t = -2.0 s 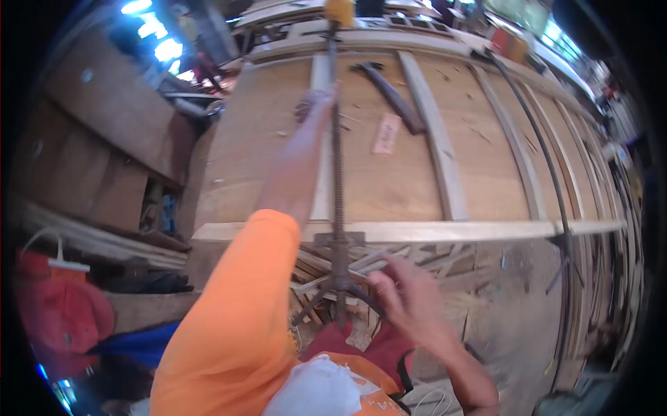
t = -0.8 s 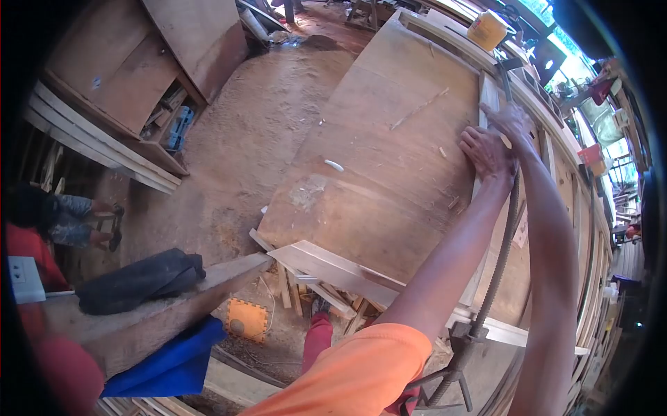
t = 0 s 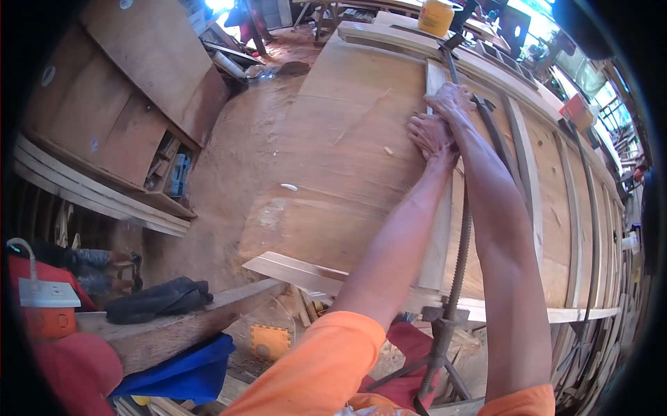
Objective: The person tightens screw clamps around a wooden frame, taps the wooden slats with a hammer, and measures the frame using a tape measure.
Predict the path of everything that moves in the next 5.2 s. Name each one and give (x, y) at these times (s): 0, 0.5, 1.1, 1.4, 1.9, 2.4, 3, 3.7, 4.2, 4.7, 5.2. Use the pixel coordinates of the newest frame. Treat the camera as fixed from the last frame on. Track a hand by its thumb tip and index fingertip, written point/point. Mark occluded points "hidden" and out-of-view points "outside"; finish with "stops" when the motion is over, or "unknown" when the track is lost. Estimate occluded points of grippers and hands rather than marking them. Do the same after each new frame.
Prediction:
claw hammer: (496, 137) (496, 137) (495, 139) (500, 92) (458, 62) (456, 61) (457, 62) (488, 75) (508, 175) (512, 178) (512, 178)
left hand: (453, 121)/(427, 116) (500, 133)/(461, 130) (462, 124)/(425, 118) (460, 145)/(434, 118) (465, 163)/(427, 116) (462, 159)/(434, 120) (463, 158)/(434, 118) (462, 155)/(434, 121) (465, 158)/(430, 118) (456, 161)/(423, 117) (455, 161)/(425, 118)
right hand: (428, 93)/(450, 89) (574, 208)/(574, 219) (503, 153)/(508, 156) (509, 106)/(512, 109) (477, 71)/(472, 51) (474, 73)/(469, 56) (478, 76)/(474, 63) (511, 99)/(507, 82) (517, 201)/(518, 196) (423, 400)/(469, 362) (401, 397)/(452, 368)

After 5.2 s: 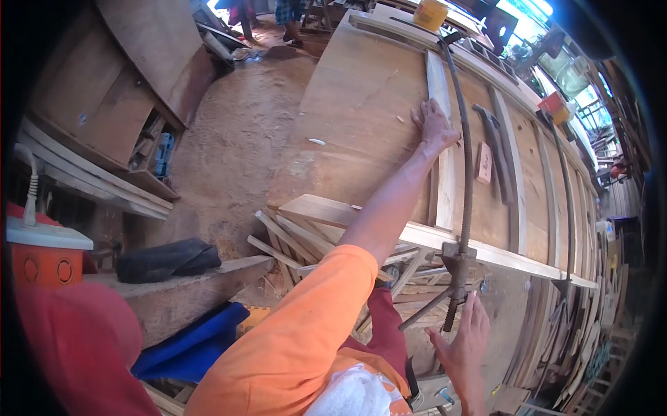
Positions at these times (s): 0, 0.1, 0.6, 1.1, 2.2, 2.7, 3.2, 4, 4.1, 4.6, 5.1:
long metal screw clamp: (468, 172) (468, 171) (469, 170) (470, 177) (478, 195) (478, 172) (471, 156) (475, 159) (475, 161) (476, 181) (476, 167)
left hand: (454, 131)/(430, 97) (454, 131)/(431, 97) (455, 131)/(433, 97) (461, 136)/(436, 103) (472, 130)/(433, 99) stops
right hand: (433, 331)/(476, 292) (435, 328)/(475, 291) (450, 325)/(474, 284) (442, 319)/(463, 292) (507, 290)/(513, 273) (440, 315)/(471, 296) (439, 320)/(472, 295) (447, 314)/(470, 304) (449, 313)/(471, 303) (454, 304)/(458, 314) (489, 279)/(455, 290)

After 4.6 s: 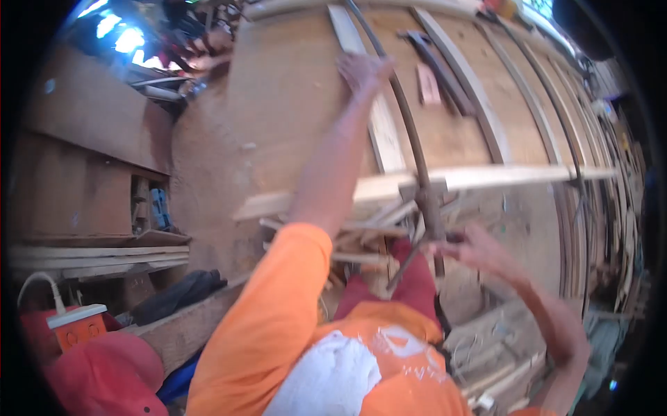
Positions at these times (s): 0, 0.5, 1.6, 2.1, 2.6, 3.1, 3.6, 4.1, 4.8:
long metal screw clamp: (404, 109) (399, 94) (398, 94) (399, 95) (394, 98) (395, 95) (403, 95) (394, 96) (400, 98)
left hand: (391, 58)/(341, 49) (391, 55)/(337, 47) (393, 54)/(340, 41) (393, 51)/(355, 39) (386, 47)/(370, 50) (382, 36)/(377, 43) (382, 23)/(397, 38) (365, 32)/(380, 42) (389, 48)/(383, 50)
right hand: (433, 248)/(447, 255) (462, 208)/(434, 231) (440, 242)/(433, 249) (485, 212)/(458, 221) (443, 244)/(444, 254) (442, 251)/(455, 255) (445, 269)/(445, 250) (434, 276)/(443, 235) (444, 273)/(447, 236)

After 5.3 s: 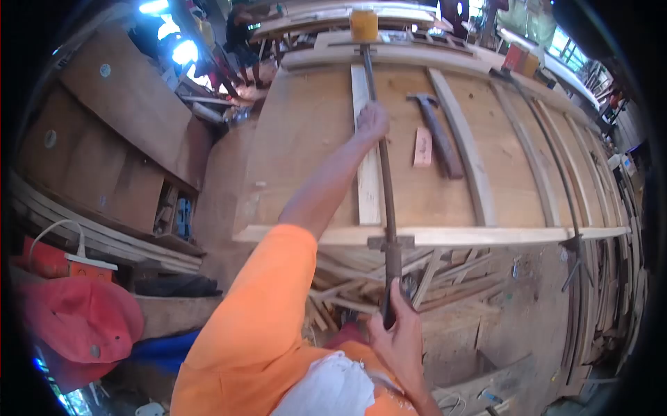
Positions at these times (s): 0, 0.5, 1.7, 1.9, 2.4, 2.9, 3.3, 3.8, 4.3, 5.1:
left hand: (381, 110)/(378, 109) (385, 113)/(381, 110) (384, 112)/(370, 103) (382, 111)/(369, 103) (383, 111)/(371, 104) (381, 113)/(372, 107) (381, 113)/(371, 105) (382, 113)/(372, 105) (378, 111)/(368, 105) (362, 115)/(341, 104)
right hand: (377, 313)/(396, 282) (377, 313)/(391, 284) (412, 313)/(405, 288) (418, 310)/(405, 289) (399, 299)/(399, 292) (384, 301)/(361, 292) (404, 307)/(411, 294) (400, 297)/(388, 303) (349, 305)/(367, 292) (423, 262)/(429, 233)

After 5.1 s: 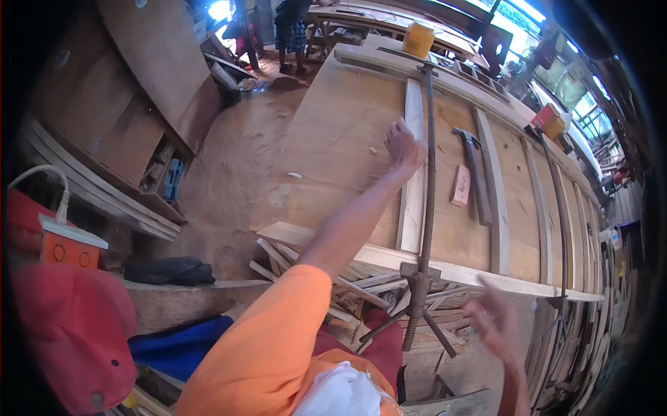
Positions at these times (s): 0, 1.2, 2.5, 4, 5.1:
claw hammer: (476, 174) (429, 80) (422, 84) (416, 82) (480, 207)
left hand: (423, 139)/(404, 120) (420, 159)/(401, 137) (412, 158)/(406, 140) (416, 154)/(405, 136) (420, 153)/(411, 134)
right hand: (469, 304)/(473, 277) (422, 76)/(427, 74) (409, 72)/(410, 68) (405, 79)/(408, 66) (479, 216)/(496, 201)

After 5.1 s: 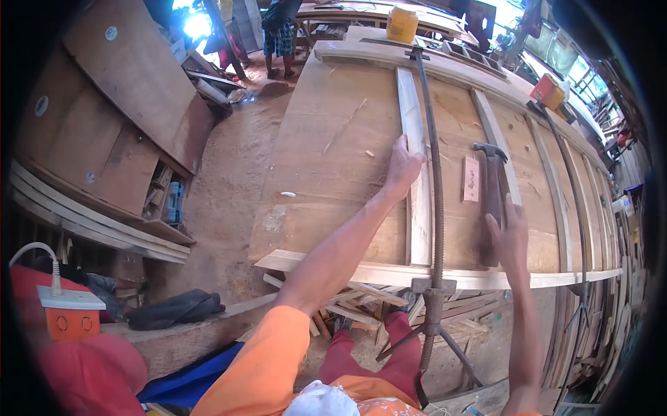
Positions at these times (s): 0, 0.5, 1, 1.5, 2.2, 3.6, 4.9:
long metal screw clamp: (438, 182) (439, 198) (438, 183) (438, 186) (447, 201) (441, 189) (442, 187)
pale wooden slat: (416, 163) (417, 171) (416, 163) (417, 164) (433, 192) (428, 172) (425, 175)
left hand: (420, 150)/(408, 130) (424, 154)/(418, 140) (423, 153)/(413, 133) (430, 150)/(412, 131) (427, 324)/(421, 315) (447, 196)/(416, 178) (448, 196)/(415, 177)
right hand: (494, 215)/(510, 195) (438, 353)/(459, 333) (449, 322)/(445, 340) (441, 321)/(431, 334) (417, 379)/(436, 334) (452, 371)/(417, 333) (446, 341)/(454, 351)

